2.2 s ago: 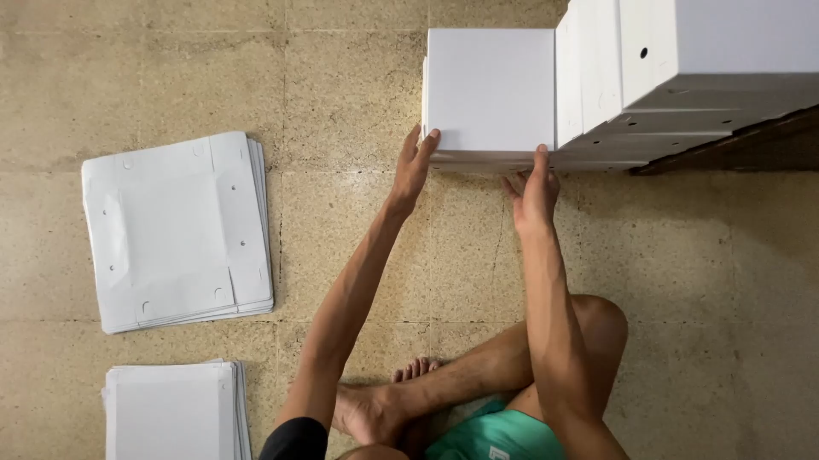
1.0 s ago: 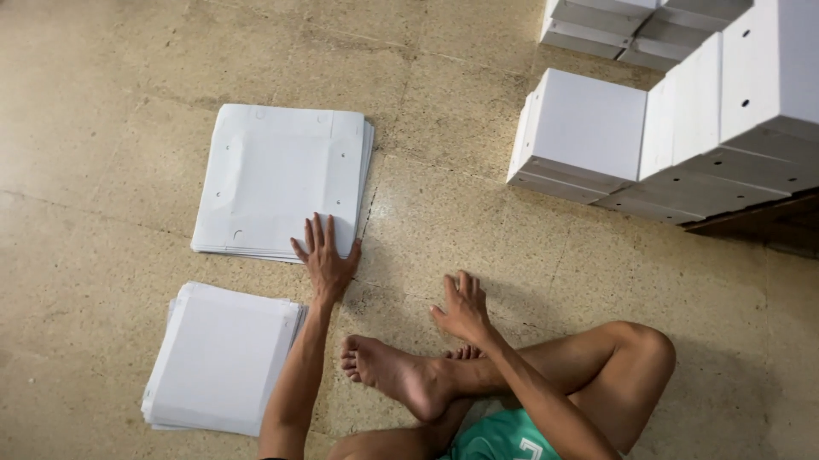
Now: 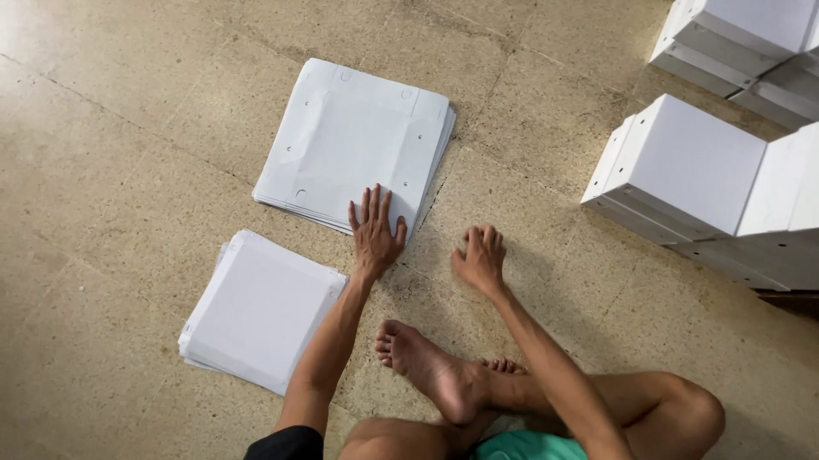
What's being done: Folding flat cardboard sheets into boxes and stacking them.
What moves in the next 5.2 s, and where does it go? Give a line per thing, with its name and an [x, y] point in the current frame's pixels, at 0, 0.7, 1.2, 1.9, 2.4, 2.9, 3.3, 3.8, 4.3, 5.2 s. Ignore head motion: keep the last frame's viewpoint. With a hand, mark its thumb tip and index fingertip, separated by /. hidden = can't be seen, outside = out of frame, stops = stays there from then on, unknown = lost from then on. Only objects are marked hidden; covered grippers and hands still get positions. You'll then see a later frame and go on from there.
white and grey cardboard box blank: [353, 151] [353, 151] [363, 143] [368, 135] [372, 134] [371, 115] [510, 60] [672, 293] [538, 300] [511, 285]
left hand: [402, 219]/[390, 193] [407, 222]/[397, 194] [409, 221]/[399, 192] [407, 218]/[396, 189] [407, 218]/[394, 191] [416, 215]/[379, 187] [399, 229]/[376, 191] [397, 216]/[373, 197] [387, 214]/[372, 196] [419, 264]/[412, 246]
right hand: [457, 250]/[467, 240] [434, 129]/[454, 108] [428, 111]/[445, 101] [429, 114]/[444, 107] [432, 116]/[432, 118] [411, 116]/[416, 125] [505, 88]/[506, 90] [733, 285]/[707, 301] [506, 235]/[501, 234] [576, 316]/[585, 307]

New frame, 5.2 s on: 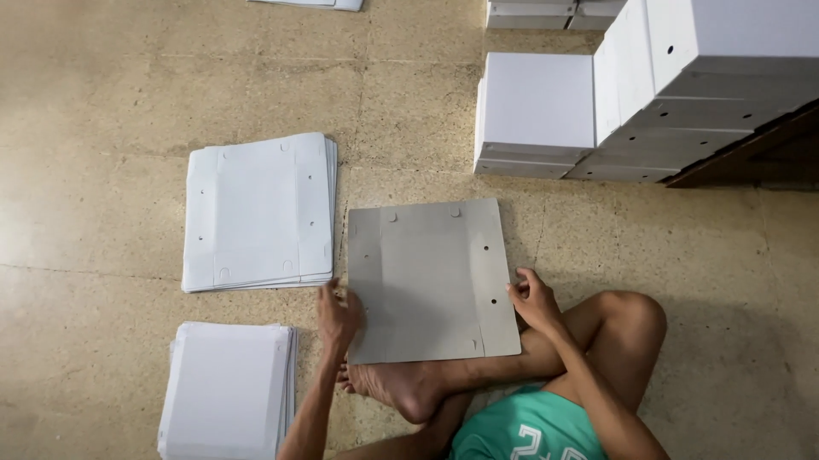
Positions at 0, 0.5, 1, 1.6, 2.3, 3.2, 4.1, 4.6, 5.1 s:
white and grey cardboard box blank: [430, 281] [443, 268] [439, 260] [433, 256] [433, 255] [435, 259] [440, 255] [438, 249] [436, 249]
left hand: [350, 294]/[340, 280] [405, 280]/[396, 249] [422, 273]/[419, 245] [422, 271]/[417, 248] [422, 241]/[415, 211] [431, 282]/[419, 252] [399, 282]/[386, 253] [376, 206]/[366, 178] [365, 217]/[374, 211]
right hand: [508, 286]/[520, 273] [489, 272]/[493, 256] [451, 262]/[461, 239] [442, 264]/[448, 237] [440, 222]/[450, 197] [437, 275]/[447, 245] [473, 260]/[485, 233] [491, 202]/[501, 178] [505, 204]/[483, 203]

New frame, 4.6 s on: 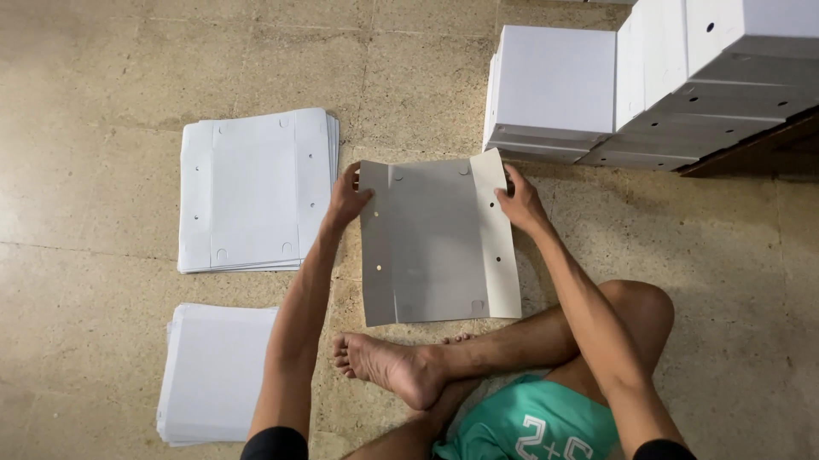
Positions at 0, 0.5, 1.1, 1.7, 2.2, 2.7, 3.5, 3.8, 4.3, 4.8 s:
white and grey cardboard box blank: [438, 240] [436, 241] [437, 245] [437, 245] [431, 241] [412, 241] [408, 259] [400, 262] [405, 263] [419, 256]
left hand: [374, 194]/[364, 164] [362, 206]/[372, 199] [396, 243]/[386, 206] [388, 239]/[382, 201] [372, 191]/[384, 186] [427, 165]/[436, 169] [473, 250]/[477, 239] [476, 280]/[469, 261] [469, 319]/[464, 311] [473, 314]/[474, 317]
right hand: [495, 192]/[506, 167] [510, 195]/[487, 194] [474, 238]/[483, 199] [478, 236]/[485, 198] [500, 187]/[493, 183] [476, 238]/[481, 244] [479, 287]/[483, 304] [473, 298]/[474, 318] [481, 288]/[482, 297] [494, 285]/[501, 294]

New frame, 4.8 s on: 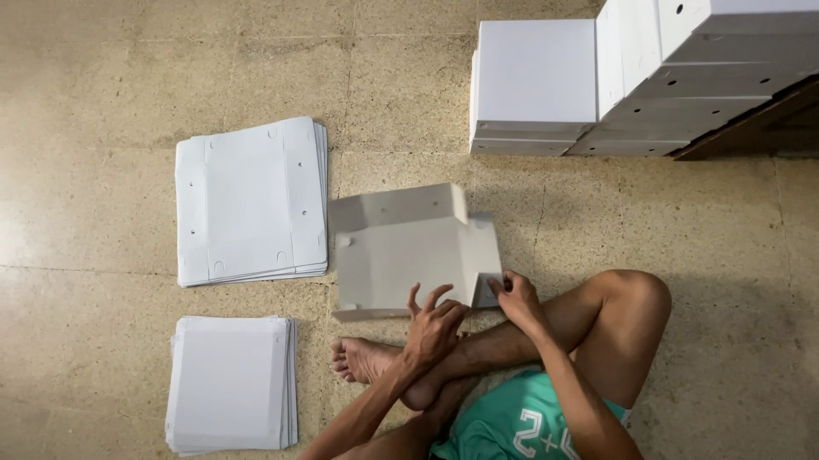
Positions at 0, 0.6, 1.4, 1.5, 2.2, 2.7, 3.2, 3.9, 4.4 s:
white and grey cardboard box blank: [409, 256] [434, 241] [420, 236] [420, 237] [418, 236] [414, 237] [419, 242] stops
left hand: [464, 310]/[466, 312] [483, 307]/[481, 304] [469, 297]/[469, 287] [467, 296]/[470, 285] [465, 295]/[474, 282] [464, 296]/[470, 279] [471, 303]/[470, 289] [482, 217]/[478, 203] [479, 184]/[478, 178]
right hand: [487, 280]/[495, 288] [514, 284]/[516, 301] [488, 282]/[489, 296] [485, 282]/[487, 294] [477, 278]/[482, 291] [471, 280]/[473, 286] [478, 285]/[483, 298] [475, 290]/[488, 310] [473, 287]/[487, 308]

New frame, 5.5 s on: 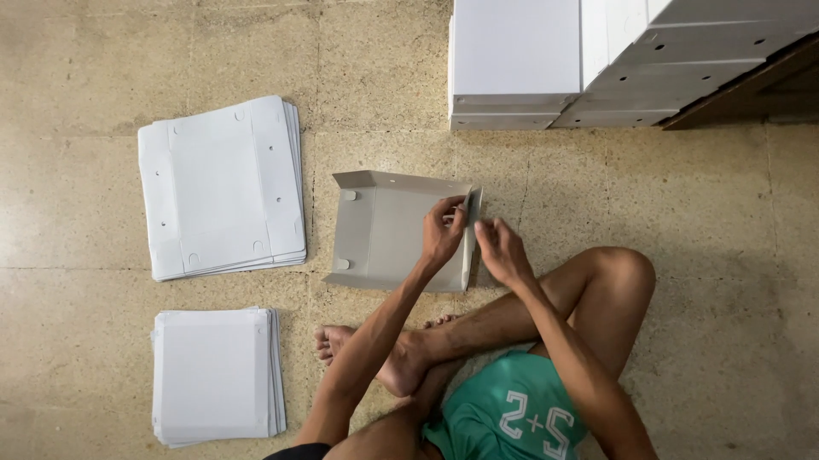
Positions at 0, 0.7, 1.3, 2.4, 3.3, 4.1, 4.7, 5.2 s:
white and grey cardboard box blank: [404, 234] [404, 236] [401, 239] [398, 231] [429, 240] [443, 245] stops
left hand: [461, 205]/[467, 198] [456, 211]/[463, 206] [457, 214]/[465, 203] [472, 223]/[472, 207] [499, 283]/[494, 286] [426, 254]/[428, 239] [361, 237]/[373, 222] [371, 232]/[388, 223]
right hand: [477, 226]/[481, 239] [477, 202]/[475, 217] [471, 202]/[472, 216] [482, 213]/[469, 207] [510, 203]/[492, 213] [499, 194]/[482, 188] [488, 197]/[478, 188] [494, 195]/[482, 185]

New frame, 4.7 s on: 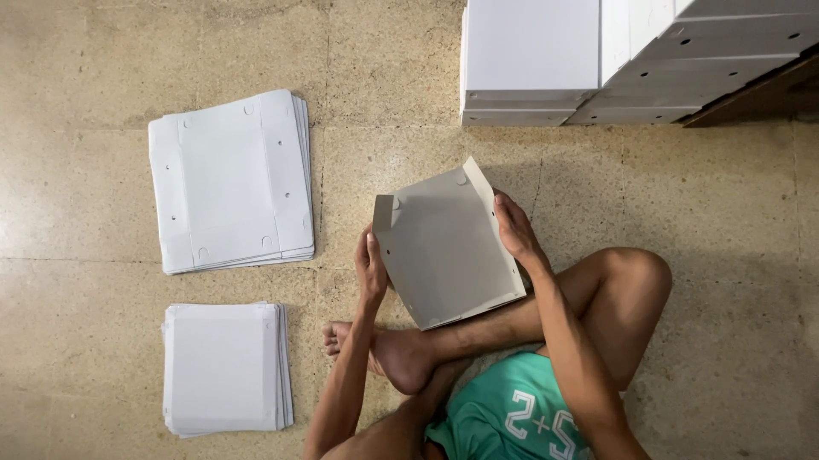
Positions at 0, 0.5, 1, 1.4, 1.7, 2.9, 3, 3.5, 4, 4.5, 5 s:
white and grey cardboard box blank: [448, 247] [451, 249] [453, 253] [453, 253] [453, 253] [453, 252] [453, 252] [453, 255] [454, 262] [454, 264] [444, 254]
left hand: [369, 237]/[381, 221] [379, 231]/[396, 222] [381, 231]/[397, 225] [384, 229]/[399, 226] [384, 230]/[398, 225] [388, 228]/[399, 221] [387, 227]/[391, 214] [387, 229]/[374, 208] [389, 228]/[395, 230] [389, 228]/[391, 233] [390, 203]/[387, 204]
right hand: [498, 197]/[488, 187] [504, 195]/[491, 184] [505, 195]/[489, 186] [494, 196]/[482, 194] [482, 190]/[475, 201] [478, 190]/[474, 202] [478, 190]/[475, 202] [475, 193]/[484, 183] [477, 196]/[473, 193] [477, 198]/[475, 203] [481, 194]/[478, 201]

